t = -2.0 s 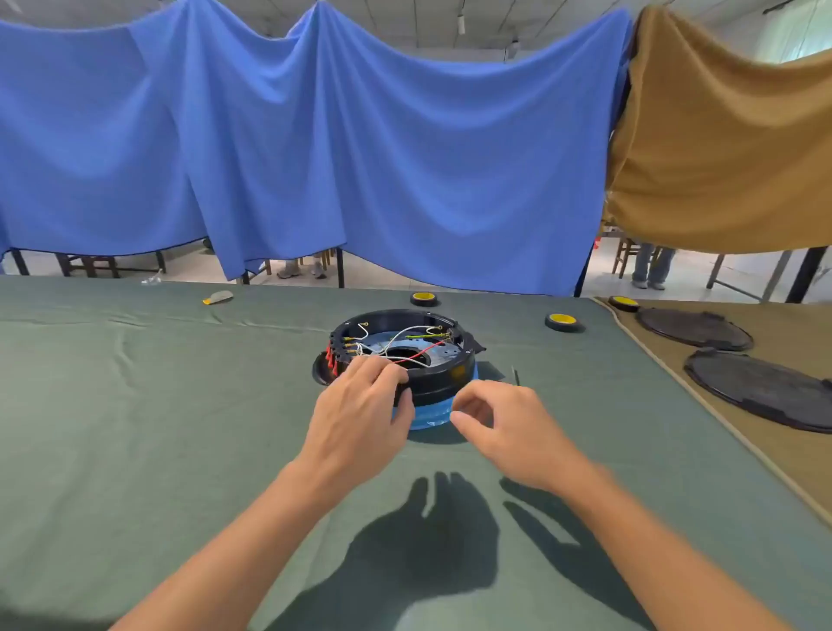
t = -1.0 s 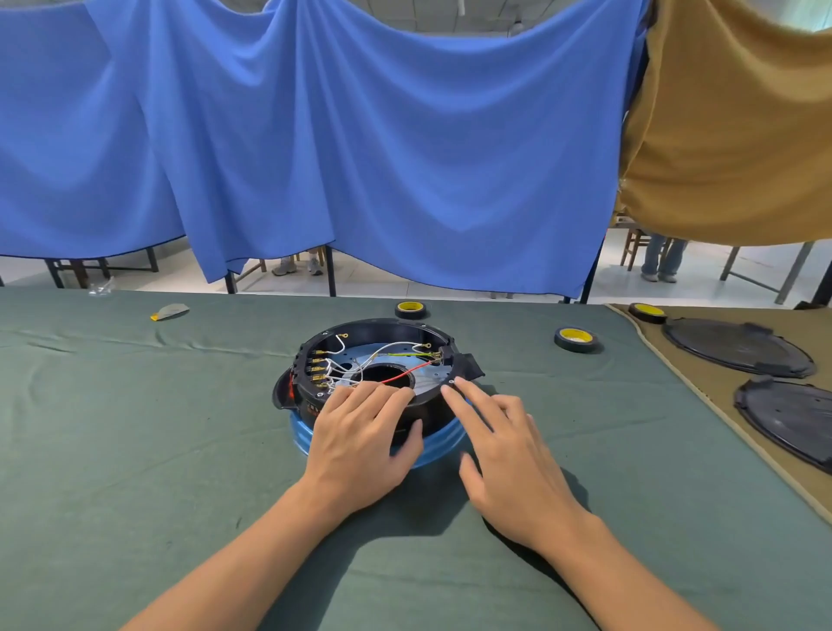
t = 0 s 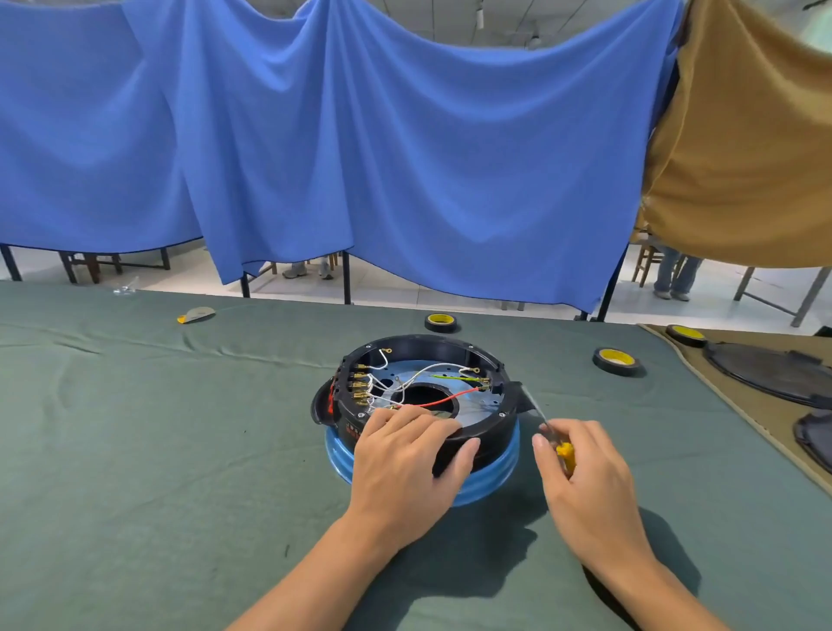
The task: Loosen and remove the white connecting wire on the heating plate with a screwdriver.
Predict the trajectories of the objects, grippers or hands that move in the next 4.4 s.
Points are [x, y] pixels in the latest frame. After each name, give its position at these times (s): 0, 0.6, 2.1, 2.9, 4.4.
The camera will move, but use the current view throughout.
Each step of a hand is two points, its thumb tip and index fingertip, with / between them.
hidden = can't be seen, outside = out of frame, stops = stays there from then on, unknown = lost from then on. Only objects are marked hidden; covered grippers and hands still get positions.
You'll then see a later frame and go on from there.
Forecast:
round black and blue heating plate unit: [421, 411] [461, 428] [457, 427] [452, 417] [457, 425]
yellow-handled screwdriver: [556, 440] [567, 362] [574, 398] [578, 363] [568, 373]
left hand: [473, 433]/[456, 434] [420, 402]/[380, 373] [552, 418]/[516, 424] [559, 415]/[530, 411] [544, 438]/[507, 388]
right hand: [537, 439]/[538, 434] [549, 363]/[550, 357] [538, 388]/[545, 395] [569, 361]/[570, 368] [574, 368]/[575, 379]

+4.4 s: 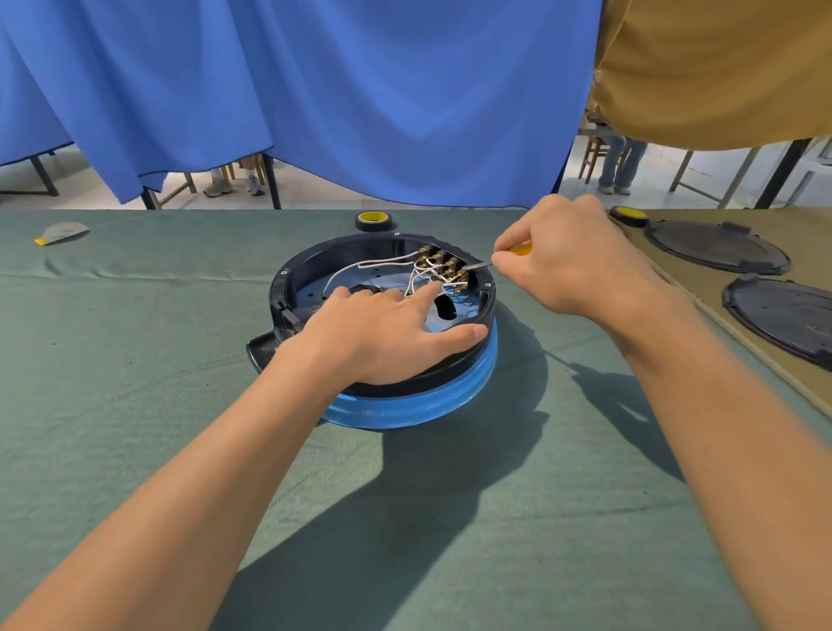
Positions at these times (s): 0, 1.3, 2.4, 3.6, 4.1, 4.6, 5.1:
yellow-handled screwdriver: [507, 255] [516, 247] [519, 249] [521, 253] [521, 247] [545, 273] [543, 297]
left hand: [478, 326]/[441, 280] [481, 323]/[461, 319] [481, 325]/[455, 317] [481, 325]/[455, 317] [482, 326]/[455, 323] [480, 326]/[452, 325] [438, 294]/[438, 286]
right hand: [512, 246]/[514, 260] [516, 239]/[528, 254] [520, 240]/[524, 258] [520, 246]/[521, 261] [519, 240]/[528, 259] [543, 266]/[532, 274] [547, 286]/[540, 297]

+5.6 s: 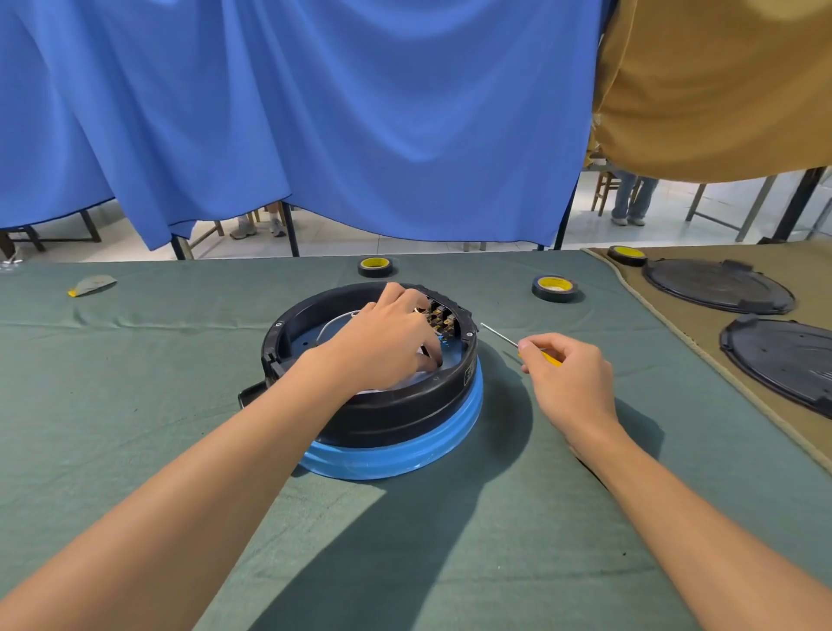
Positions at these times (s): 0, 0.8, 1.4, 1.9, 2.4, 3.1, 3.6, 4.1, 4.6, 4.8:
yellow-handled screwdriver: [528, 350] [522, 342] [531, 336] [562, 303] [585, 313] [585, 338] [495, 315] [481, 307] [472, 302] [469, 299]
short white wire with ring terminals: hidden [422, 324] [427, 322] [501, 294] [532, 304] [560, 357] stops
left hand: [436, 357]/[443, 352] [415, 333]/[414, 335] [413, 313]/[413, 326] [476, 299]/[480, 311] [497, 311]/[477, 309] [461, 393]/[474, 324] [475, 383]/[476, 315] [451, 349]/[453, 332] [450, 353]/[397, 384] [445, 350]/[412, 373]
right hand: [524, 338]/[514, 349] [520, 345]/[518, 335] [528, 341]/[526, 334] [520, 288]/[512, 312] [536, 323]/[539, 335] [573, 343]/[588, 345] [487, 314]/[486, 316] [473, 302]/[464, 306] [460, 299]/[459, 304] [459, 294]/[459, 303]

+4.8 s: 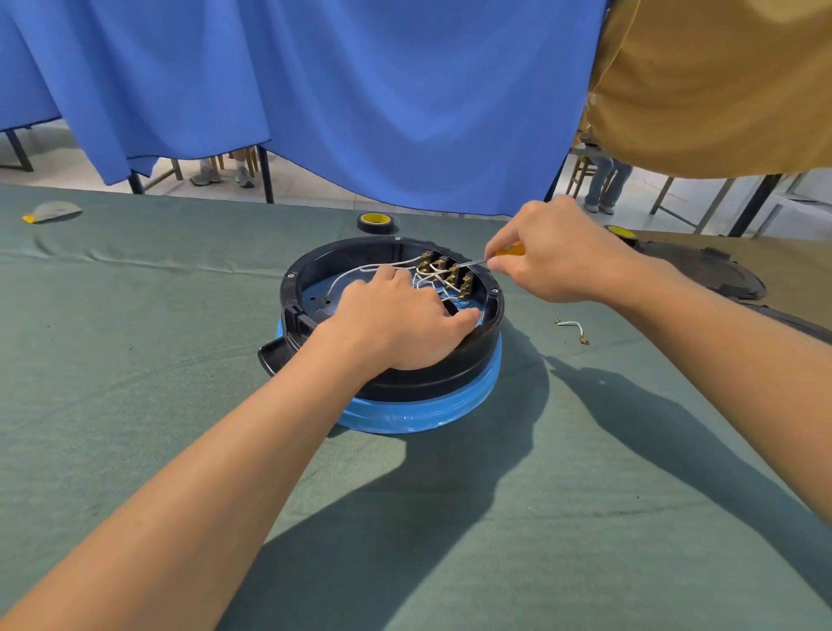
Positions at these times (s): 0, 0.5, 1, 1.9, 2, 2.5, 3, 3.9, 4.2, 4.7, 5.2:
yellow-handled screwdriver: [497, 256] [487, 239] [490, 251] [499, 253] [494, 255] [506, 235] [490, 253] [498, 251] [514, 245] [496, 262] [511, 264]
left hand: [474, 305]/[428, 329] [477, 314]/[410, 342] [476, 313]/[411, 342] [476, 314]/[419, 347] [472, 313]/[421, 345] [465, 315]/[415, 342] [468, 313]/[416, 345] [471, 312]/[416, 344] [466, 313]/[435, 342] [506, 345]/[433, 351] [498, 341]/[432, 347]
right hand: [488, 250]/[484, 260] [486, 234]/[490, 238] [496, 243]/[489, 256] [502, 247]/[499, 264] [501, 252]/[505, 269] [504, 236]/[507, 245] [506, 246]/[500, 258] [503, 245]/[504, 259] [509, 245]/[504, 258] [499, 257]/[519, 289] [513, 262]/[504, 273]

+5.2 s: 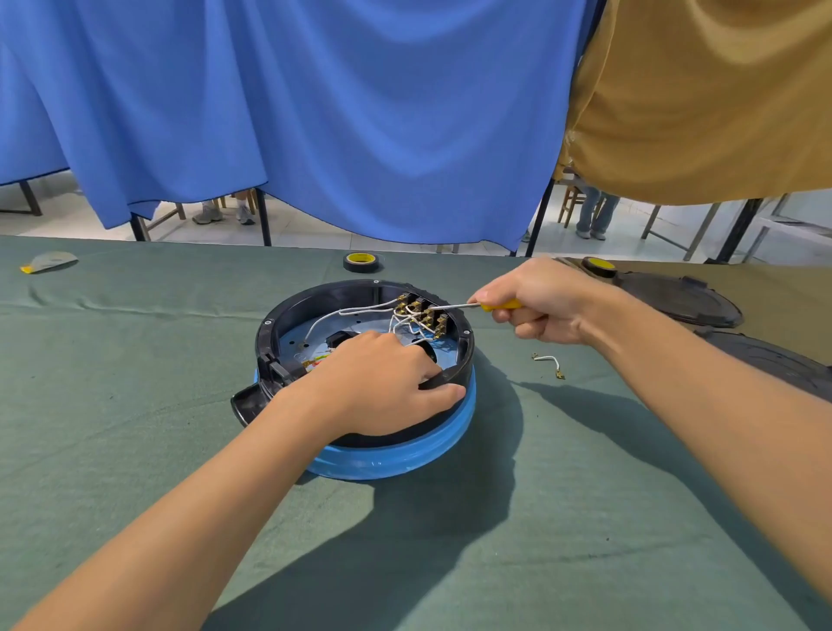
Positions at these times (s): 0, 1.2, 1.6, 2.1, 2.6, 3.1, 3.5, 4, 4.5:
round black and blue heating plate unit: [364, 377] [364, 378] [363, 377] [365, 378] [364, 376] [365, 376] [367, 378] [377, 395] [379, 396]
yellow-handled screwdriver: [482, 304] [469, 301] [480, 296] [466, 296] [481, 289] [470, 289] [463, 291] [455, 285] [447, 285]
left hand: [465, 383]/[403, 389] [467, 383]/[403, 390] [463, 382]/[405, 390] [466, 384]/[419, 383] [461, 382]/[407, 390] [471, 369]/[422, 394] [426, 367]/[401, 328] [426, 329]/[386, 341] [428, 342]/[391, 360]
right hand: [484, 302]/[476, 313] [481, 293]/[480, 300] [481, 294]/[476, 304] [477, 286]/[472, 297] [482, 287]/[476, 300] [462, 285]/[457, 294] [452, 287]/[449, 295] [448, 282]/[438, 294] [439, 282]/[431, 295]

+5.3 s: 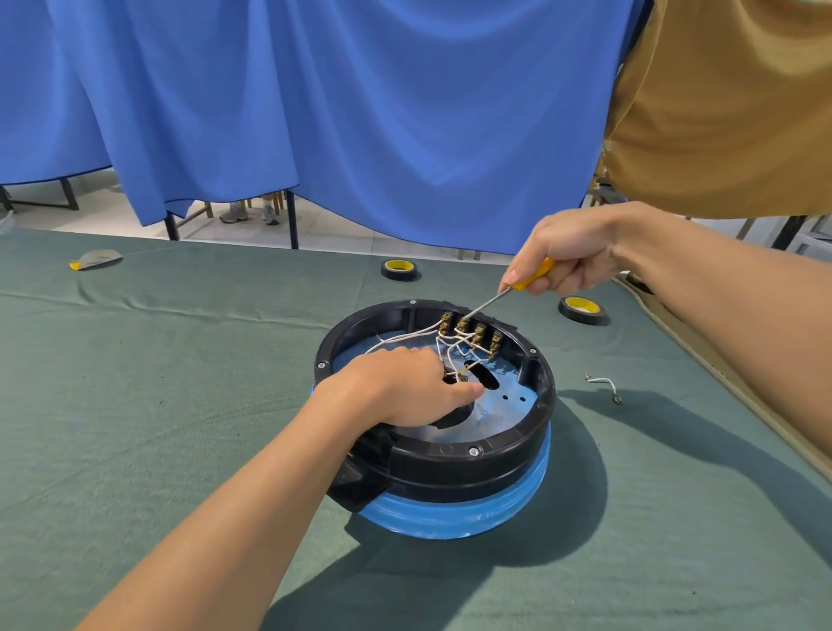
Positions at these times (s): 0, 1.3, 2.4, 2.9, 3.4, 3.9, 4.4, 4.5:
yellow-handled screwdriver: [512, 288] [531, 283] [541, 314] [537, 321] [521, 318] [531, 305] [518, 312] [516, 305]
left hand: [481, 380]/[438, 368] [479, 378]/[438, 368] [483, 401]/[441, 330] [531, 390]/[484, 417] [529, 383]/[486, 414] [529, 386]/[483, 421] stops
right hand: [511, 286]/[509, 300] [531, 277]/[518, 291] [538, 305]/[520, 312] [536, 313]/[518, 319] [542, 310]/[544, 317] [528, 302]/[522, 318] [534, 303]/[527, 311] [527, 292]/[519, 302]

